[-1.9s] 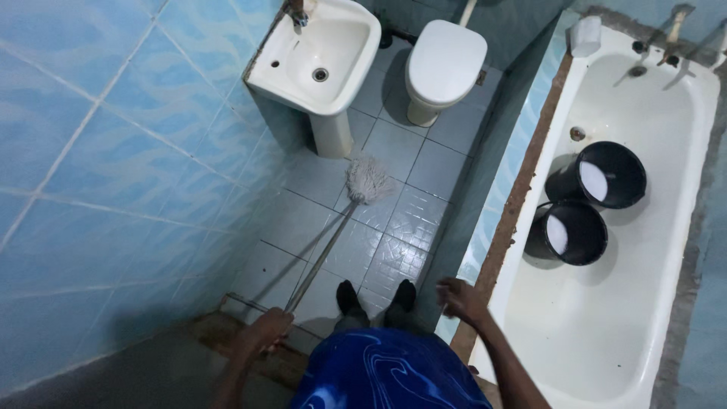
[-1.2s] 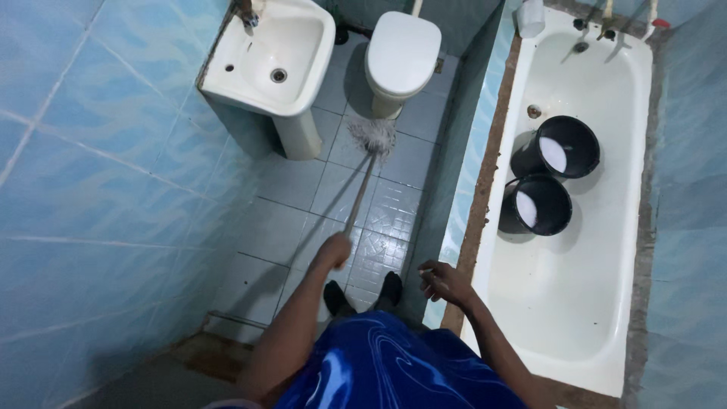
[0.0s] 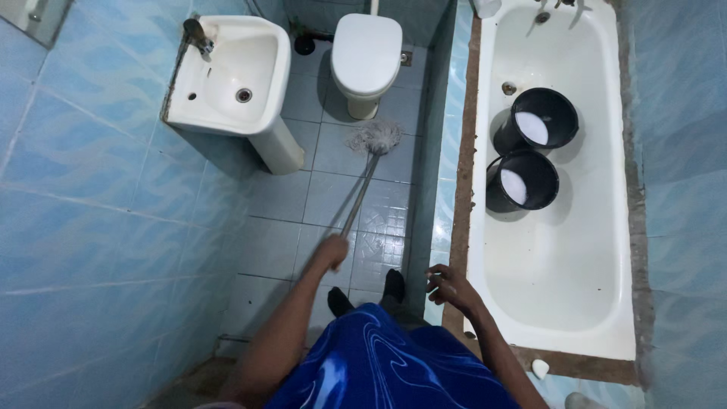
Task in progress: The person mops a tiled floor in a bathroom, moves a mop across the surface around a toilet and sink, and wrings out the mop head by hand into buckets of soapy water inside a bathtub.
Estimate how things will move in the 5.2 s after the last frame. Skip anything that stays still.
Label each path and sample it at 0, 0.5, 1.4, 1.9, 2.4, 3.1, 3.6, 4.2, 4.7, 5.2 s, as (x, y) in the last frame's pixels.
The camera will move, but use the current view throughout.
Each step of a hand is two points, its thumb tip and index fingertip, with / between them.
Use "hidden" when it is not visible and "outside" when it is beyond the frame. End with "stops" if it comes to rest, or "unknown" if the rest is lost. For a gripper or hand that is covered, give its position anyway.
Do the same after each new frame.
string mop with long handle: (368, 174) (351, 229) (412, 196) (419, 171) (386, 187) (318, 247) (389, 263) (275, 298) (286, 332) (376, 232)
left hand: (337, 260)/(334, 258) (315, 309)/(307, 309) (413, 273)/(412, 262) (314, 265)/(309, 255) (355, 295)/(349, 292) (397, 274)/(379, 251) (435, 308)/(437, 299) (332, 311)/(328, 314) (349, 313)/(344, 314) (436, 287)/(429, 286)
right hand: (433, 277)/(428, 275) (431, 271)/(427, 272) (425, 262)/(425, 270) (434, 228)/(433, 232) (428, 263)/(433, 268) (414, 283)/(414, 279) (424, 318)/(436, 321) (351, 324)/(354, 321) (367, 323)/(374, 315) (443, 314)/(447, 309)

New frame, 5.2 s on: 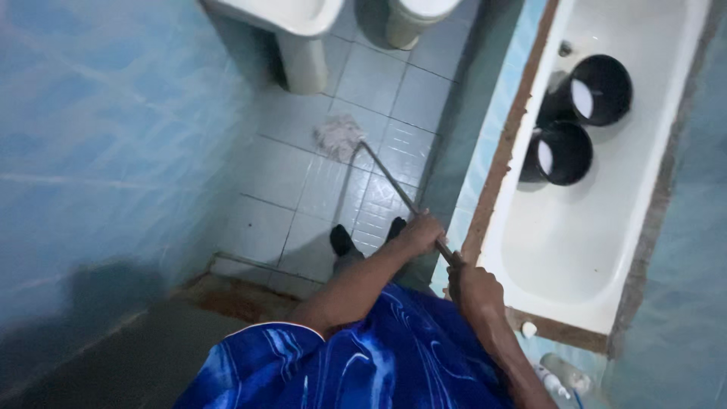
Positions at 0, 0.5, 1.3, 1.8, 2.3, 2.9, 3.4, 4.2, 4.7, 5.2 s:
string mop with long handle: (387, 176) (407, 193) (282, 150) (357, 134) (320, 122) (201, 97) (337, 173) (411, 317) (440, 155) (409, 141)
left hand: (444, 242)/(437, 240) (438, 221)/(439, 236) (309, 164)/(310, 178) (373, 181)/(369, 181) (328, 161)/(323, 158) (244, 149)/(235, 159) (352, 219)/(345, 223) (376, 314)/(376, 305) (413, 154)/(405, 139) (372, 185)/(363, 184)
right hand: (452, 270)/(457, 266) (424, 249)/(430, 252) (315, 199)/(312, 179) (334, 203)/(329, 198) (259, 140)/(267, 152) (177, 149)/(190, 160) (301, 219)/(305, 231) (371, 262)/(364, 270) (410, 81)/(401, 98) (354, 153)/(348, 168)

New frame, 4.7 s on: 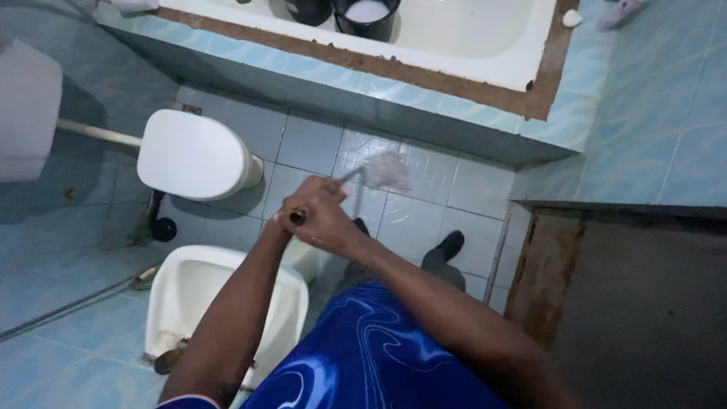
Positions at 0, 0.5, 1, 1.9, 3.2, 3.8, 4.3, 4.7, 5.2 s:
string mop with long handle: (352, 175) (335, 205) (471, 269) (338, 243) (501, 339) (456, 278) (339, 235) (362, 245) (465, 237)
left hand: (346, 196)/(329, 203) (373, 238)/(371, 246) (467, 300)/(456, 299) (366, 256)/(356, 254) (476, 323)/(478, 315) (447, 291)/(447, 279) (349, 252)/(346, 254) (412, 277)/(409, 274) (463, 290)/(453, 288)
right hand: (278, 217)/(293, 223) (349, 279)/(364, 286) (410, 313)/(419, 326) (348, 299)/(356, 302) (461, 310)/(466, 310) (434, 312)/(441, 322) (320, 282)/(331, 284) (401, 304)/(402, 304) (423, 316)/(430, 317)

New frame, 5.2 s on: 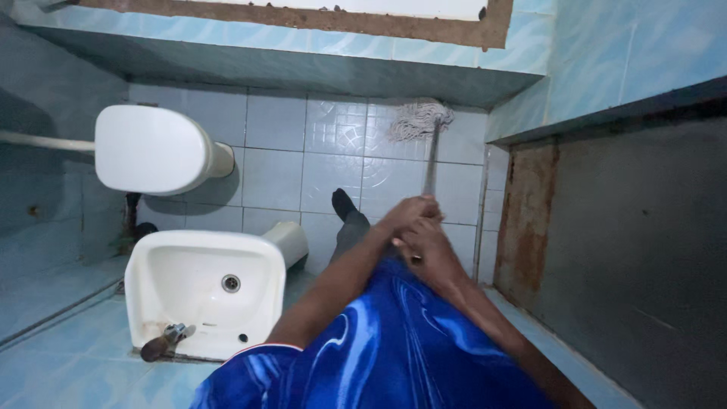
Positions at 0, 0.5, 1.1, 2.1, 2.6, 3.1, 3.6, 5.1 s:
string mop with long handle: (433, 159) (307, 136) (258, 145) (200, 173) (325, 137) (291, 162) (377, 126) (435, 119)
left hand: (443, 218)/(433, 219) (335, 179)/(323, 187) (348, 199)/(339, 181) (281, 187)/(283, 194) (404, 187)/(400, 176) (368, 195)/(359, 192) (454, 158)/(450, 155) (436, 159)/(435, 159)
right hand: (398, 244)/(405, 244) (285, 212)/(291, 210) (325, 192)/(319, 191) (243, 202)/(232, 198) (396, 189)/(394, 176) (369, 186)/(356, 182) (470, 154)/(453, 141) (406, 167)/(418, 166)

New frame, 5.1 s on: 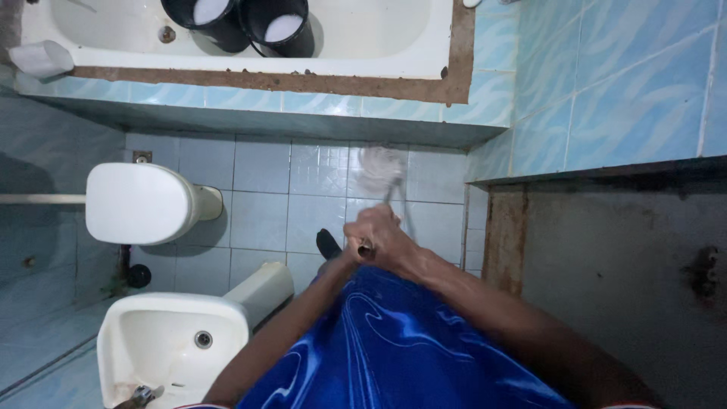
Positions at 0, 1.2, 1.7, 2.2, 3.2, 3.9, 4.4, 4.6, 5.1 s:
string mop with long handle: (390, 193) (301, 207) (380, 216) (222, 221) (278, 217) (180, 256) (315, 191) (366, 182) (354, 152)
left hand: (396, 224)/(396, 223) (331, 266)/(328, 246) (375, 233)/(374, 231) (259, 246)/(254, 251) (299, 230)/(309, 229) (248, 252)/(243, 266) (372, 194)/(375, 207) (400, 178)/(406, 198) (365, 120)/(357, 133)
right hand: (354, 248)/(365, 246) (314, 294)/(308, 289) (334, 264)/(331, 263) (203, 286)/(196, 290) (240, 260)/(233, 261) (212, 304)/(198, 302) (365, 221)/(361, 227) (391, 214)/(387, 213) (382, 155)/(375, 134)

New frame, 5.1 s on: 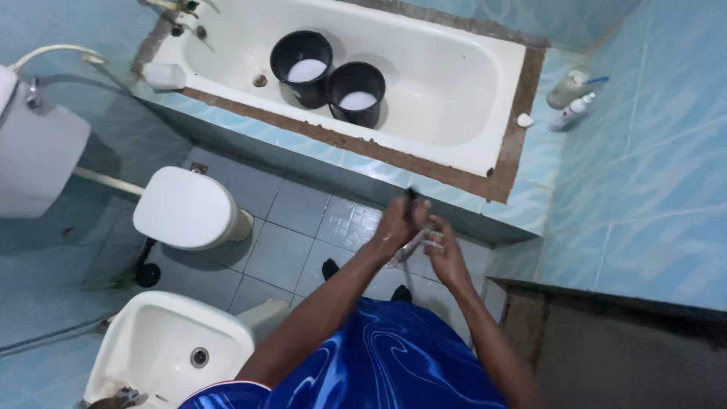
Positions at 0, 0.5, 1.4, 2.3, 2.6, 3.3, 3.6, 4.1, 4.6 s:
string mop with long handle: (409, 233) (404, 183) outside (302, 2) (326, 3) (292, 35) (282, 25) (283, 31) outside
left hand: (428, 211)/(417, 219) (362, 183)/(356, 154) (235, 58)/(233, 40) (221, 19)/(224, 20) (233, 15)/(233, 14) (245, 25)/(247, 26) (245, 23)/(248, 26) (248, 29)/(251, 32) (282, 25)/(287, 28)
right hand: (431, 242)/(430, 223) (374, 178)/(372, 191) outside outside/(286, 1) outside/(308, 3) (304, 50)/(312, 51) (303, 48)/(309, 51) (294, 38)/(297, 40) (314, 16)/(309, 17)

